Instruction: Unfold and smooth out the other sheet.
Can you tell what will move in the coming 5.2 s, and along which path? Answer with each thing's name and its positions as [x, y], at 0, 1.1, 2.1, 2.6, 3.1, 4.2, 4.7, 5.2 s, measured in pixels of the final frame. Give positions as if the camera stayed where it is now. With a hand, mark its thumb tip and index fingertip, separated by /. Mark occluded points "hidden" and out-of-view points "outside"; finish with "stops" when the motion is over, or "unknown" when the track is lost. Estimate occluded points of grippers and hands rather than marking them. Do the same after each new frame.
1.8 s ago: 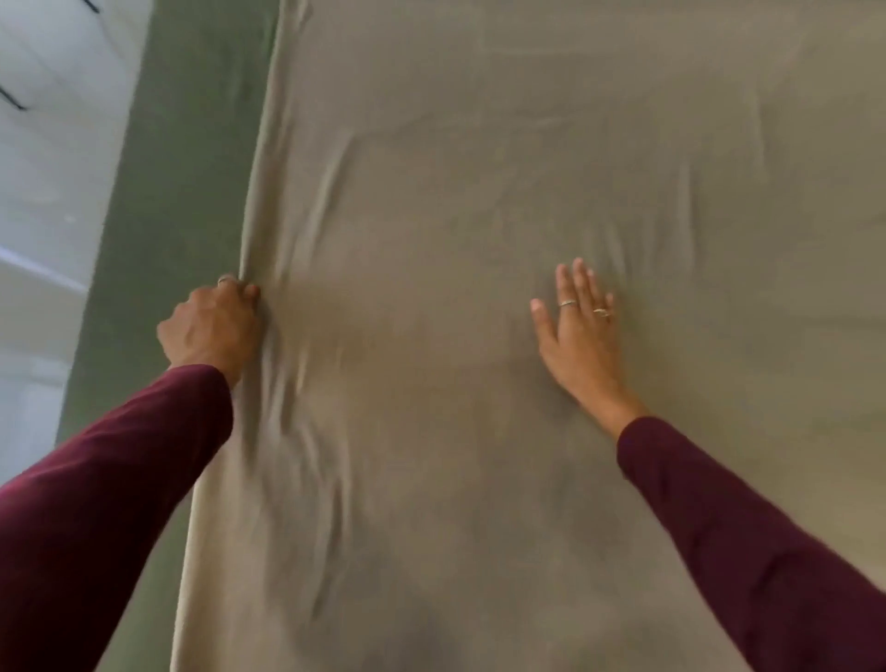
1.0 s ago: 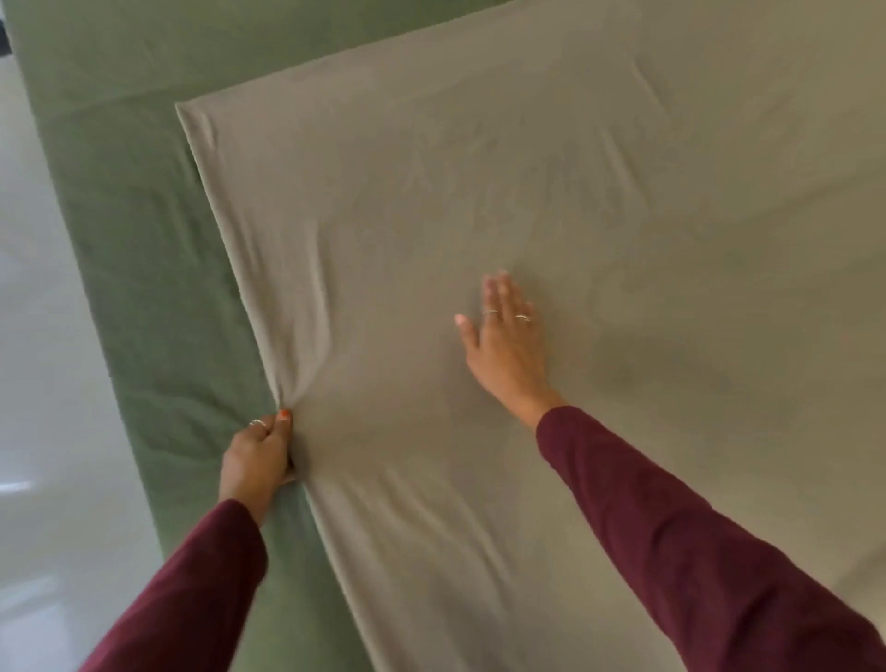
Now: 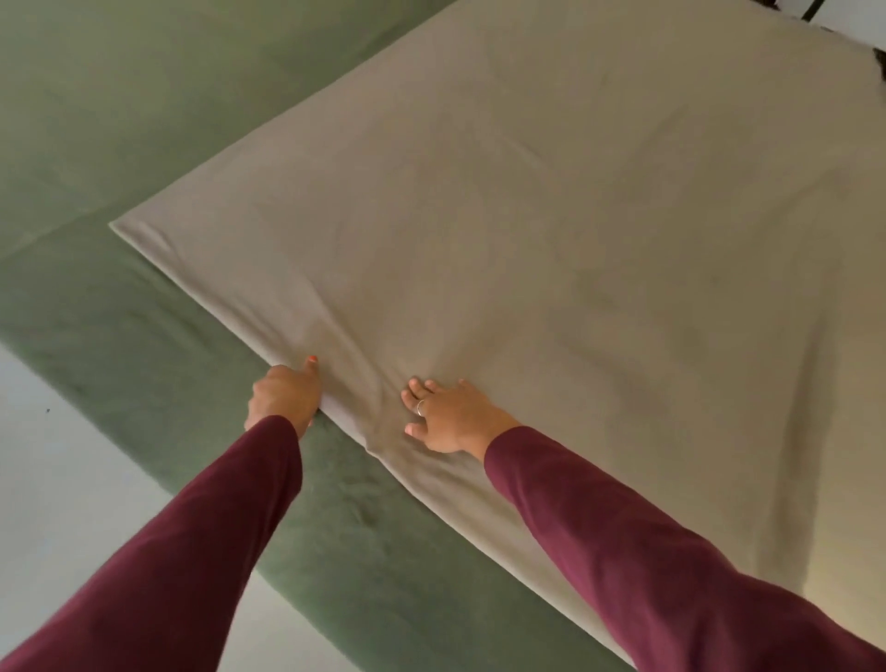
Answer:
beige bed sheet: [595, 222] [541, 202] [469, 164] [410, 153] [362, 157] [524, 192] [538, 234] [552, 224]
left hand: [312, 354]/[303, 391] [297, 364]/[292, 376] [157, 244]/[158, 262] [113, 219]/[130, 261] [129, 218]/[130, 253] [407, 244]/[407, 218] [392, 439]/[432, 413] [560, 367]/[561, 339]
right hand: [408, 420]/[403, 382] [383, 286]/[398, 263] [267, 248]/[278, 217] [187, 237]/[192, 211] [137, 234]/[137, 217] [509, 290]/[528, 275] [419, 503]/[409, 449] [620, 387]/[636, 355]

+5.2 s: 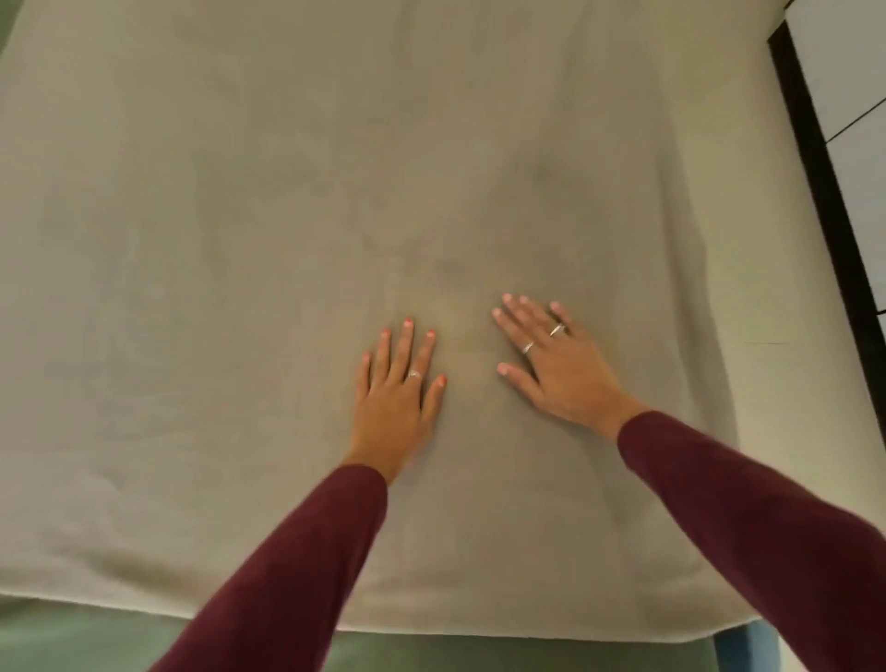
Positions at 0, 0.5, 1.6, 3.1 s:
beige bed sheet: [332, 222] [376, 187] [469, 218] [420, 83]
left hand: [434, 378]/[423, 337] [474, 461]/[455, 417] [558, 436]/[505, 386] [483, 74]/[439, 71]
right hand: [503, 360]/[504, 310] [527, 507]/[511, 449] [649, 434]/[640, 383] [531, 32]/outside

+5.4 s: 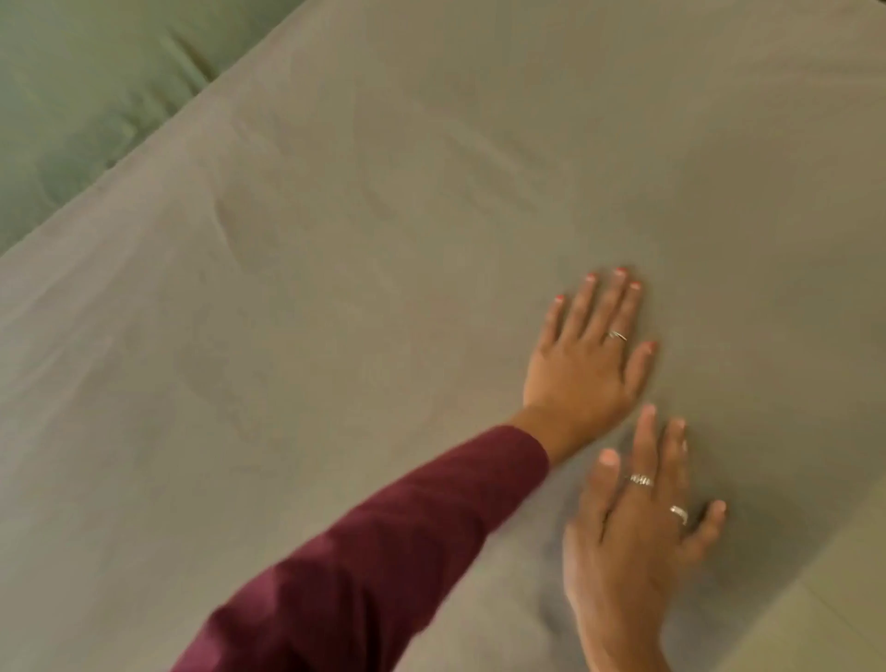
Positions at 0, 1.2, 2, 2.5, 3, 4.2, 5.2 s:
beige bed sheet: [346, 374] [513, 216] [551, 186] [430, 290] [317, 387] outside outside
left hand: [648, 339]/[637, 279] [883, 180]/[878, 121] [877, 184]/[871, 129] unknown
right hand: [615, 458]/[655, 415] outside outside unknown

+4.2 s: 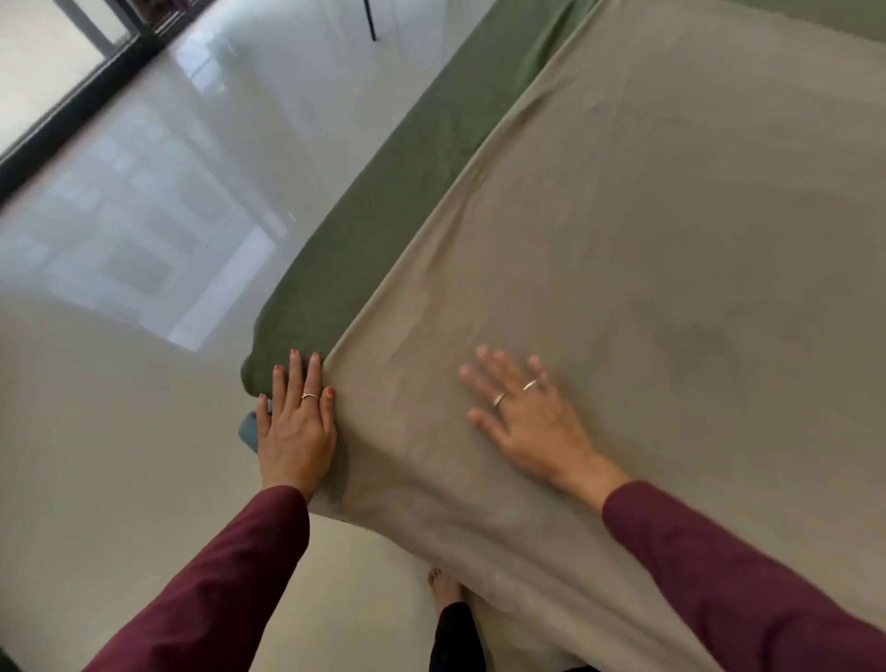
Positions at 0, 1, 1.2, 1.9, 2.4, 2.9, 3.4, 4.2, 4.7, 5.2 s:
beige bed sheet: [692, 333] [628, 268] [641, 274] [711, 237] [733, 185] [730, 194] [701, 167] [664, 139] [722, 198] [772, 313]
left hand: [324, 391]/[309, 355] [364, 321]/[365, 279] [358, 317]/[365, 276] [459, 236]/[468, 195] [514, 171]/[506, 145] [513, 179]/[503, 154] [514, 184]/[503, 160] [514, 188]/[506, 159] [515, 181]/[504, 154] [441, 254]/[450, 227]
right hand: [472, 405]/[468, 368] [373, 308]/[371, 282] [479, 264]/[500, 233] [570, 212]/[596, 193] [520, 146]/[516, 129] [748, 111]/[796, 119] [640, 42]/[658, 29] outside [512, 132]/[515, 112] [442, 297]/[471, 271]

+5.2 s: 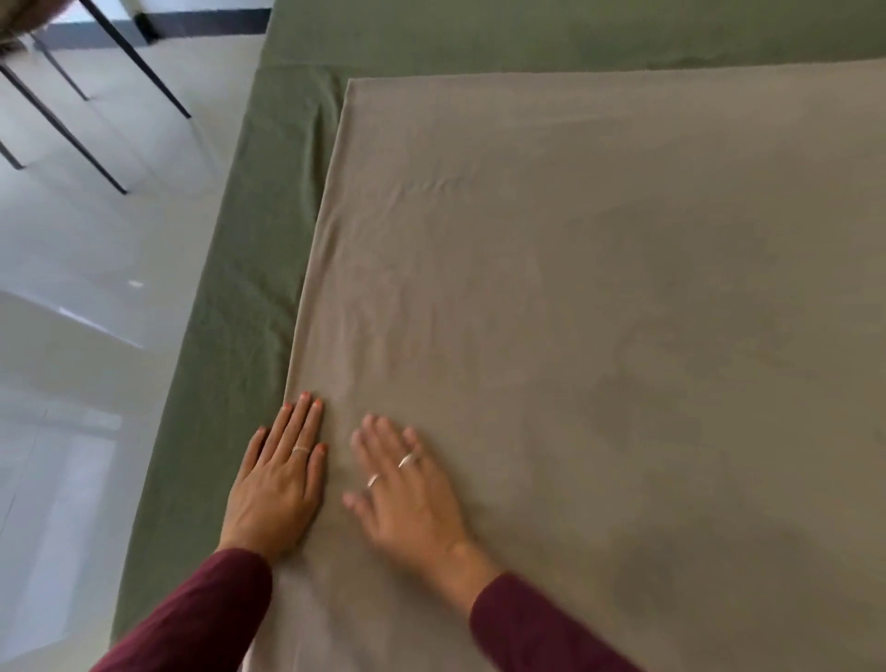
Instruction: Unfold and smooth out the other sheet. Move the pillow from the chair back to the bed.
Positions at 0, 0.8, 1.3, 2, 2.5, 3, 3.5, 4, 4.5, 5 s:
beige bed sheet: [664, 346] [791, 419] [527, 180] stops
left hand: [321, 447]/[315, 403] [482, 596]/[462, 498] [642, 394]/[554, 294] unknown
right hand: [350, 496]/[365, 438] [528, 584]/[544, 512] [751, 367]/[719, 282] unknown

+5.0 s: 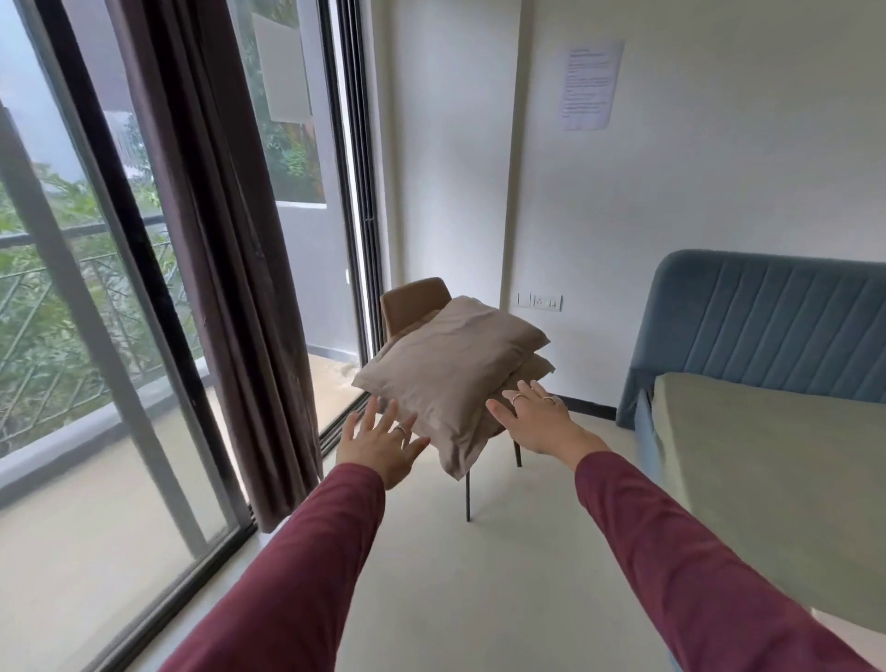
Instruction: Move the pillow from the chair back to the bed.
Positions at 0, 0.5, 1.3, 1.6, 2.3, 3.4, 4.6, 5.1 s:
beige pillow: [451, 364] [451, 364] [451, 364] [451, 364] [455, 354] [462, 347] [576, 335] [671, 360]
left hand: [425, 432]/[413, 404] [431, 372]/[424, 355] [447, 317]/[446, 300] [433, 304]/[433, 293] [437, 325]/[425, 324] [443, 302]/[437, 312] [568, 271]/[560, 285] [663, 291]/[653, 304]
right hand: [490, 400]/[507, 388] [482, 344]/[495, 341] [492, 298]/[499, 307] [478, 305]/[492, 313] [472, 343]/[489, 344] [510, 348]/[506, 359] [661, 332]/[660, 346] [771, 362]/[772, 381]

